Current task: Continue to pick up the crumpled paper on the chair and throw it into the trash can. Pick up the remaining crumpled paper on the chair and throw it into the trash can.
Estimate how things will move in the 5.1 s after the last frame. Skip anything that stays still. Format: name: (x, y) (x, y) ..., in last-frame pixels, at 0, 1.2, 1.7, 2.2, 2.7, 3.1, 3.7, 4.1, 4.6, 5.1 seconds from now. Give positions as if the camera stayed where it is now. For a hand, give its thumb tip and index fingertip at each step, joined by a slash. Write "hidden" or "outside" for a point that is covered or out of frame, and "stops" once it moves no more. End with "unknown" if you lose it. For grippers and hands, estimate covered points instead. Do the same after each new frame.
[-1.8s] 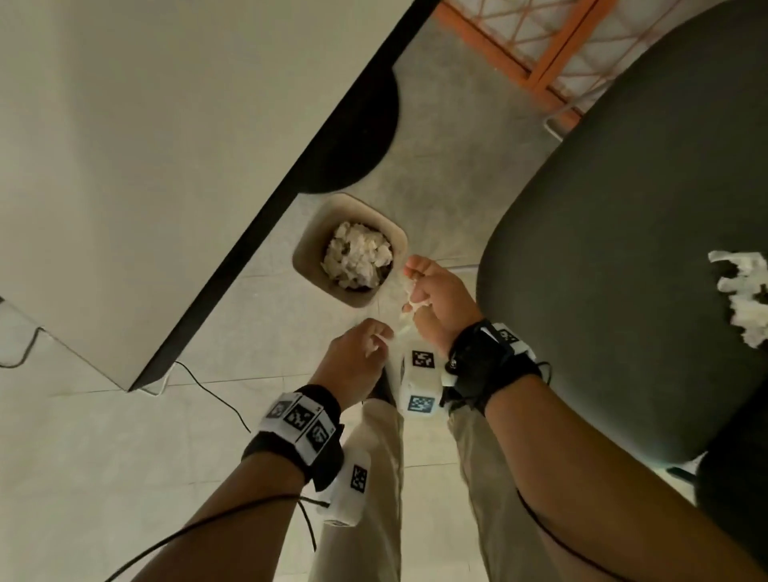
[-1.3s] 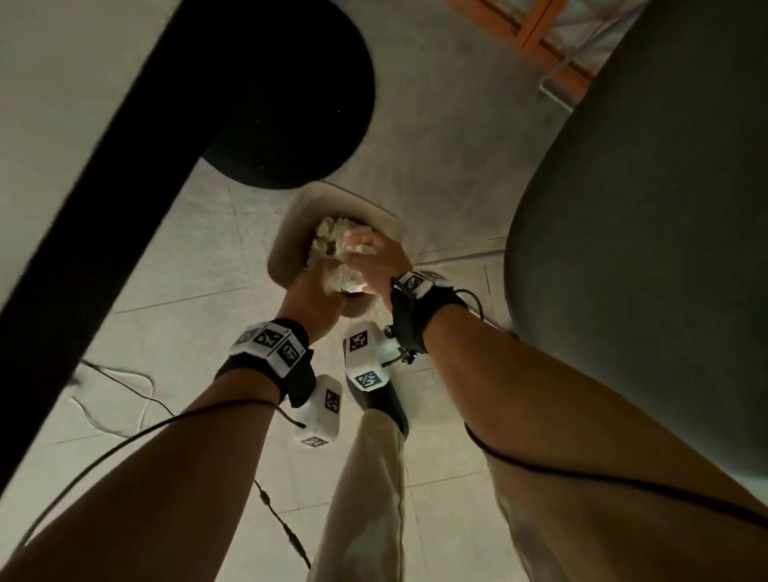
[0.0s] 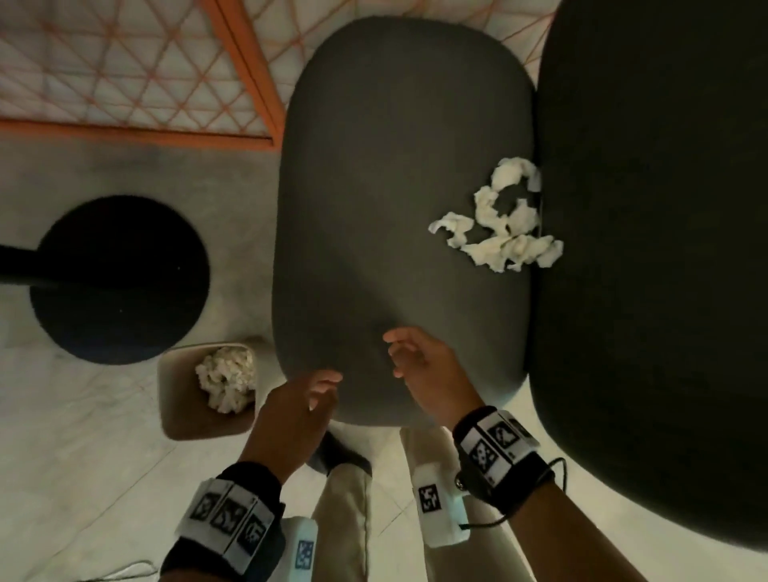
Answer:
bunch of crumpled white paper: (452, 228) (453, 227) (468, 228) (472, 258) (477, 289) (470, 287) (449, 211) hidden hidden hidden
bunch of crumpled white paper: (518, 251) (510, 257) (515, 257) (515, 261) (501, 329) (496, 321) (500, 278) (498, 286) (496, 297) (483, 278)
crumpled white paper ball: (522, 218) (522, 218) (522, 218) (522, 218) (522, 218) (522, 218) (526, 218) (514, 234) (507, 275) (518, 264)
curved crumpled white paper: (515, 173) (515, 173) (515, 173) (515, 173) (515, 173) (515, 173) (515, 173) (516, 174) (480, 193) (414, 265)
left hand: (333, 390)/(341, 374) (459, 227)/(460, 222) (471, 215)/(464, 215) (469, 224)/(495, 217) (511, 263)/(513, 258) (471, 275)/(476, 271) (463, 206)/(444, 216) (503, 185)/(511, 162) (484, 202)/(473, 202) (440, 263)/(426, 260)
right hand: (392, 349)/(380, 340) (490, 256)/(493, 253) (519, 261)/(529, 250) (513, 255)/(514, 259) (524, 296)/(523, 292) (506, 301)/(516, 293) (527, 212)/(529, 211) (520, 218)/(520, 228) (532, 239)/(519, 252) (492, 272)/(500, 245)

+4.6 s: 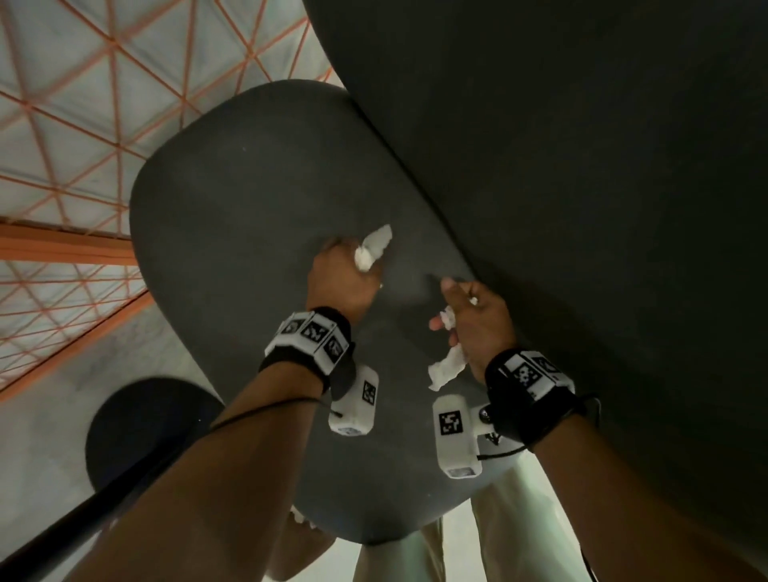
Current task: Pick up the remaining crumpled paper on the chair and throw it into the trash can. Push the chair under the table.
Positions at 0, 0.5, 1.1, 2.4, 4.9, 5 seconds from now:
bunch of crumpled white paper: (449, 358) (422, 350) (410, 394) (275, 581) hidden hidden
crumpled white paper ball: (450, 316) (452, 302) (405, 350) hidden hidden hidden
curved crumpled white paper: (372, 247) (350, 383) (348, 479) outside hidden hidden
left hand: (378, 266)/(368, 271) (370, 375)/(356, 378) (365, 454)/(373, 476) outside unknown
right hand: (445, 279)/(442, 300) (428, 339)/(416, 313) (388, 385)/(378, 378) (282, 567)/outside unknown

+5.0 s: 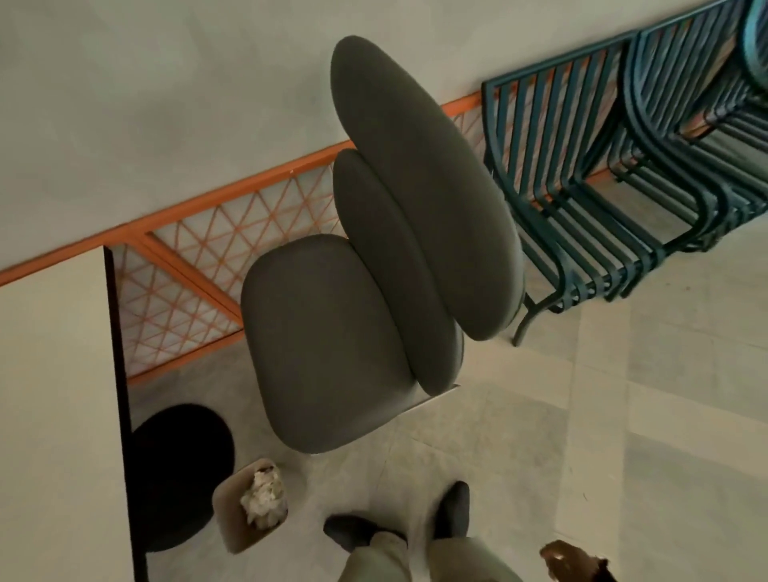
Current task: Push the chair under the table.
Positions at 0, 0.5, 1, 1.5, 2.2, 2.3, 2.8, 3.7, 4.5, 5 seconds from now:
gray padded chair: (378, 294) (378, 294) (378, 294) (378, 294) (445, 165) (440, 169) (398, 188) (288, 210) (295, 217) (212, 243)

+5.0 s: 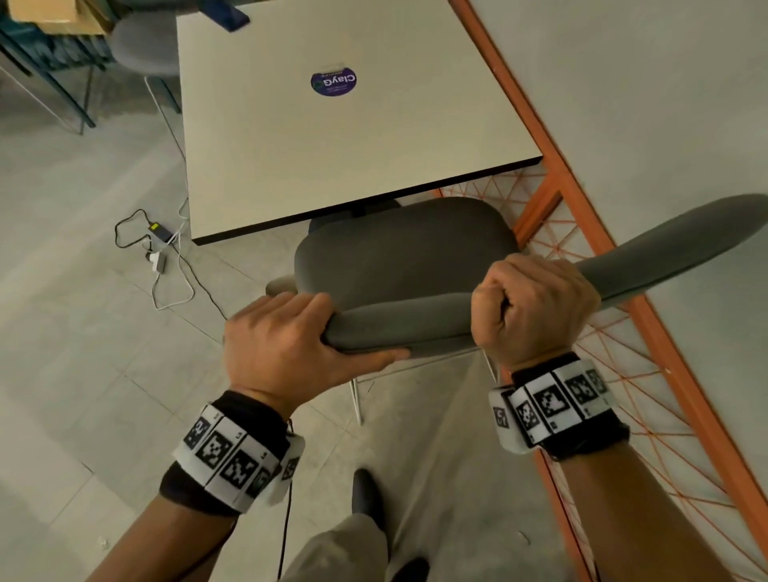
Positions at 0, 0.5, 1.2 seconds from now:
gray padded chair: (432, 294) (420, 264) (413, 270)
left hand: (400, 352)/(329, 337) (384, 274)/(317, 270) (345, 303)/(318, 265)
right hand: (497, 273)/(494, 300) (473, 201)/(470, 230) (477, 244)/(463, 238)

